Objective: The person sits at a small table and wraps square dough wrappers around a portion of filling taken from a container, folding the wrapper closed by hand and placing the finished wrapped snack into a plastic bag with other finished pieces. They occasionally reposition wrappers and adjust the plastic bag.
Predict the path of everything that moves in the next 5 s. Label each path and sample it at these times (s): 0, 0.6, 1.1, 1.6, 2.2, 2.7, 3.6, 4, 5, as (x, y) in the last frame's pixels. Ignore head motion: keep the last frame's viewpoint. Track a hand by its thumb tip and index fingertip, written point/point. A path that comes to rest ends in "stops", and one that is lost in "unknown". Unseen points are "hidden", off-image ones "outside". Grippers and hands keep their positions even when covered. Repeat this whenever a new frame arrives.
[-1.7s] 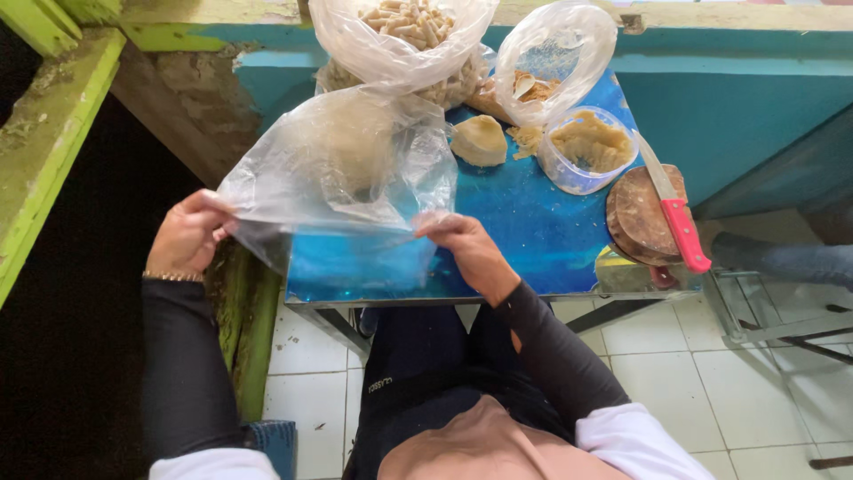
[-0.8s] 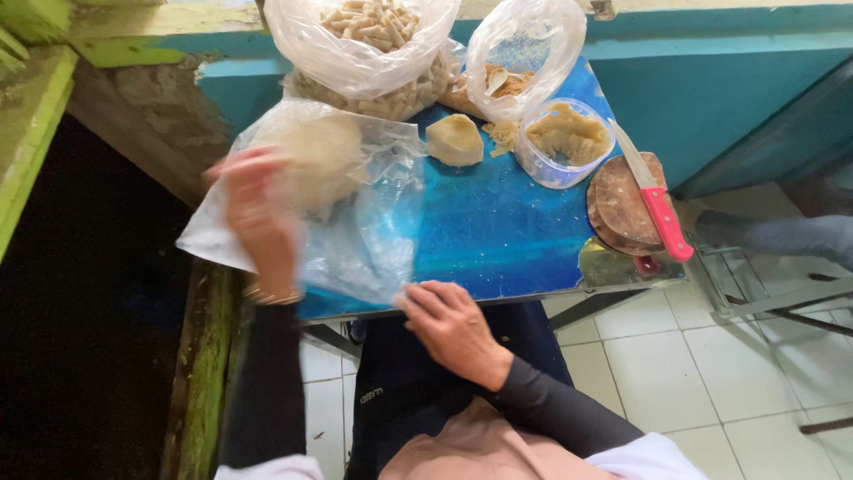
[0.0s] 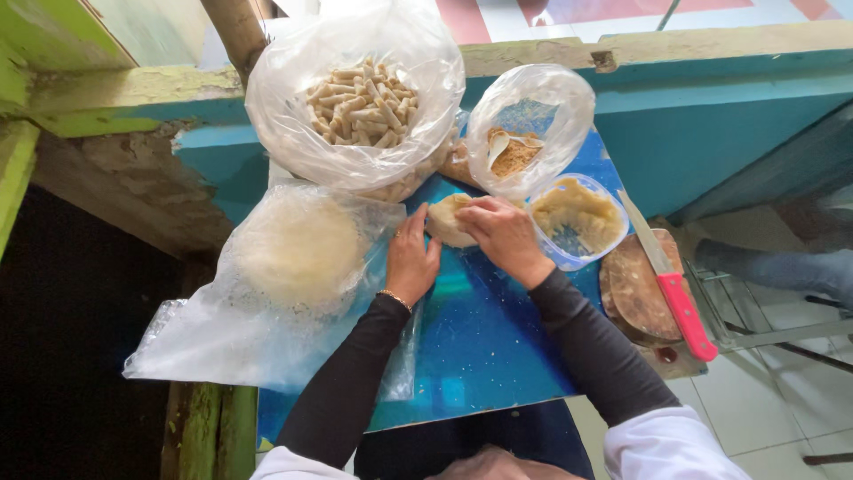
thin dough wrapper: (450, 217) (467, 201) (480, 282) (505, 315) stops
small white plastic spoon: (497, 148) (497, 148) (497, 148) (497, 148) (497, 148) (497, 148) hidden hidden (540, 148)
left hand: (437, 240)/(424, 205) (453, 249)/(459, 224) (448, 246)/(457, 232) (480, 334)/(479, 329) stops
right hand: (461, 224)/(461, 214) (485, 196)/(485, 196) (514, 297)/(499, 283) (563, 296)/(558, 270) (553, 290)/(532, 276) (535, 301)/(505, 278) (492, 158)/(508, 148) (517, 136)/(515, 143) (554, 150)/(552, 149)

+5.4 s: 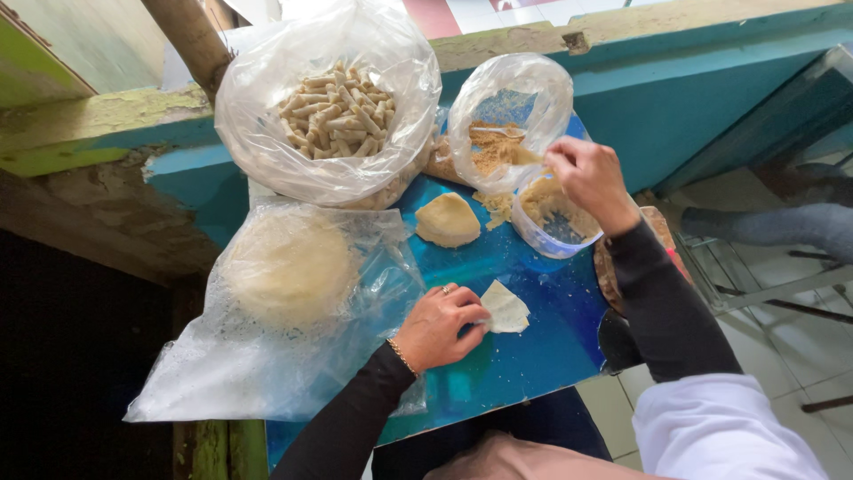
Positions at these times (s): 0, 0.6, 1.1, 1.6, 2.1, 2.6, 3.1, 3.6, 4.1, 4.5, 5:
small white plastic spoon: (530, 157) (519, 305) (519, 303) (531, 220) (488, 156) stops
left hand: (481, 330)/(483, 323) (494, 333)/(508, 308) (492, 339)/(505, 316) (493, 334)/(500, 303) (474, 320)/(463, 310) (480, 319)/(472, 316) (496, 329)/(494, 315) (492, 325)/(488, 320) (488, 310)/(485, 303) (495, 318)/(493, 312) (493, 312)/(489, 302)
right hand: (550, 157)/(548, 158) (538, 302)/(539, 297) (544, 299)/(543, 293) (563, 217)/(559, 216) (515, 221)/(526, 217) (529, 313)/(538, 299) (513, 321)/(524, 303) (507, 335)/(508, 318) (511, 313)/(507, 304) (504, 309)/(507, 304) (508, 305)/(511, 298)

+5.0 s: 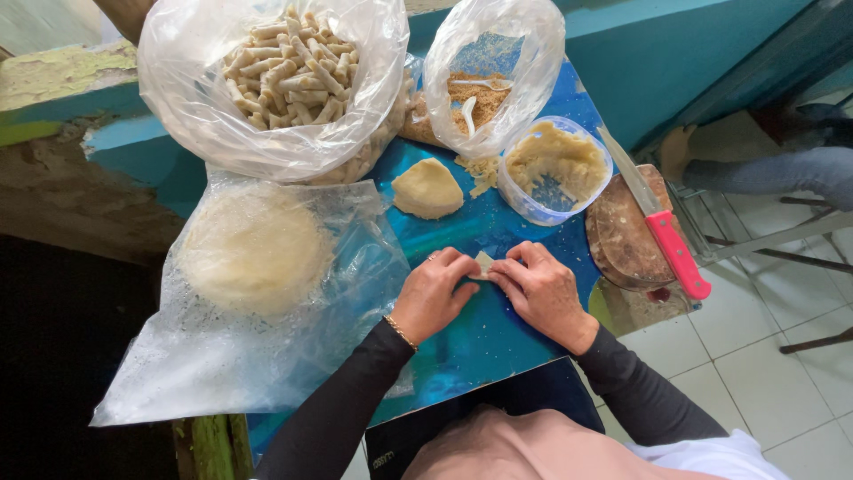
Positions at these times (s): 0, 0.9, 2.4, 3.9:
thin dough wrapper: (482, 267) (473, 237) hidden hidden
left hand: (478, 285)/(473, 275) (453, 248)/(461, 241) (413, 237)/(422, 205) (408, 223)/(409, 187)
right hand: (492, 277)/(496, 270) (486, 240)/(479, 227) (436, 177)/(434, 171) (430, 189)/(433, 182)

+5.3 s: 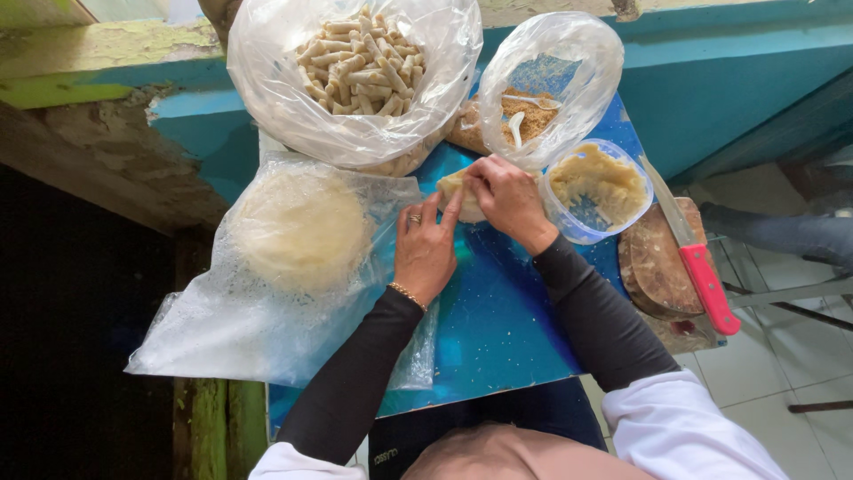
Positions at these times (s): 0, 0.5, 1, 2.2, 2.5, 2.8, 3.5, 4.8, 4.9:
thin dough wrapper: (458, 187) (517, 164) (513, 302) (517, 308) (512, 310) (516, 308) (517, 308) (514, 306) (508, 307)
left hand: (442, 233)/(462, 190) (443, 231)/(455, 191) (457, 237)/(467, 219) (492, 298)/(490, 291) (491, 298)/(488, 292) (490, 313)/(497, 308) stops
right hand: (471, 178)/(471, 174) (539, 156)/(534, 155) (517, 331)/(505, 313) (582, 251)/(615, 218) (538, 302)/(508, 286) (545, 288)/(513, 278) (556, 254)/(580, 202) (528, 317)/(518, 280) (520, 320)/(508, 285)

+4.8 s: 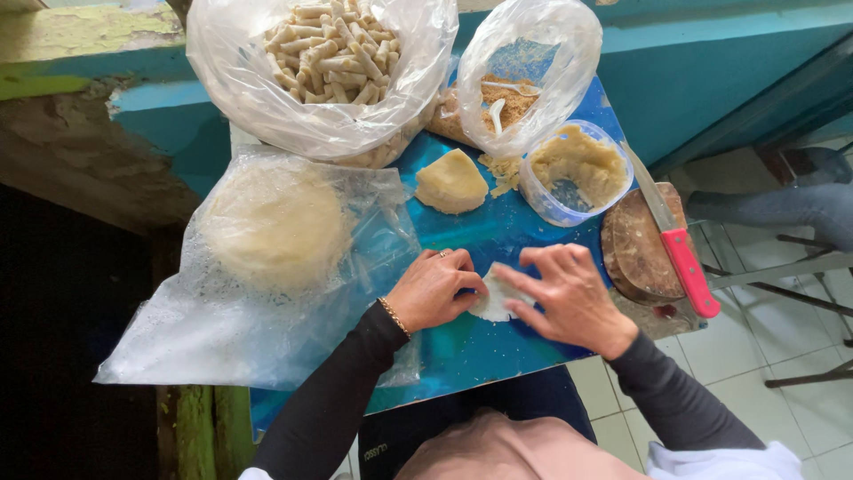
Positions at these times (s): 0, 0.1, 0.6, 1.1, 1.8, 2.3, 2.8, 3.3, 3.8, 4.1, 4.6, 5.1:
small white plastic spoon: (496, 115) (496, 115) (496, 115) (496, 115) (501, 103) (512, 96) (533, 213) (511, 292) (514, 298) (521, 289) (517, 191) (513, 97)
left hand: (472, 303)/(480, 299) (471, 302)/(480, 299) (474, 300)/(480, 297) (496, 337)/(497, 326) (465, 289)/(461, 285) (463, 288)/(461, 283) (468, 272)/(466, 264) (474, 305)/(486, 266) (481, 309)/(488, 279) (498, 315)/(497, 294) (468, 302)/(459, 290) (478, 309)/(471, 308)
right hand: (511, 306)/(500, 270) (503, 309)/(490, 275) (570, 225)/(581, 216) (504, 111)/(523, 112) (515, 97)/(511, 99) (525, 95)/(522, 98) (564, 221)/(557, 213) (548, 310)/(532, 295) (557, 322)/(540, 304) (562, 303)/(549, 291) (517, 112)/(507, 90) (528, 299)/(534, 296)

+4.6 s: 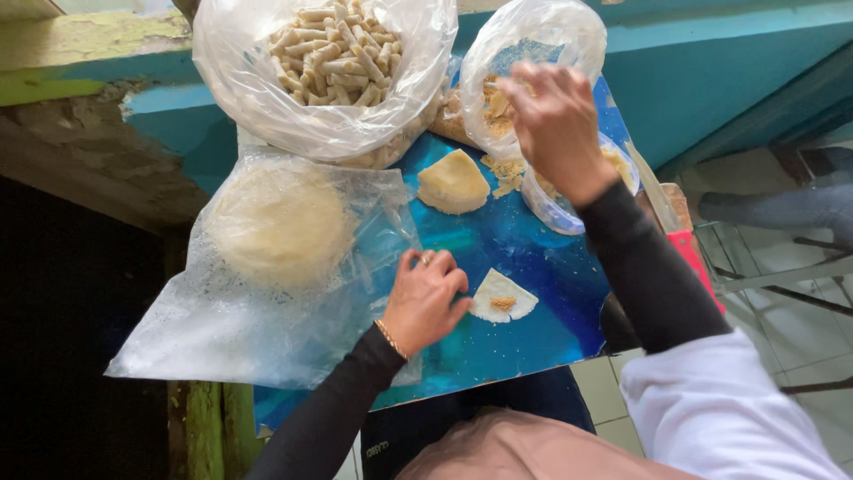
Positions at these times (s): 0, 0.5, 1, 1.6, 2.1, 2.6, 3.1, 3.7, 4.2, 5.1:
thin dough wrapper: (503, 297) (502, 299) (500, 297) (496, 288) (495, 283) (494, 280) (491, 276) hidden hidden hidden
small white plastic spoon: (519, 191) (516, 97) stops
left hand: (469, 303)/(460, 290) (479, 310)/(472, 308) (488, 325)/(492, 306) (490, 298)/(485, 295) (491, 308)/(488, 298) (490, 299)/(488, 286) (489, 281)/(484, 279) (464, 255)/(471, 249) (455, 250)/(461, 242) (455, 211)/(462, 177)
right hand: (518, 113)/(507, 91) (529, 300)/(536, 297) (516, 324)/(519, 301) (502, 297)/(506, 288) (504, 295)/(503, 287) (505, 293)/(505, 283) (509, 286)/(500, 271) (495, 205)/(488, 178) (438, 181)/(435, 167) (471, 163)/(472, 157)

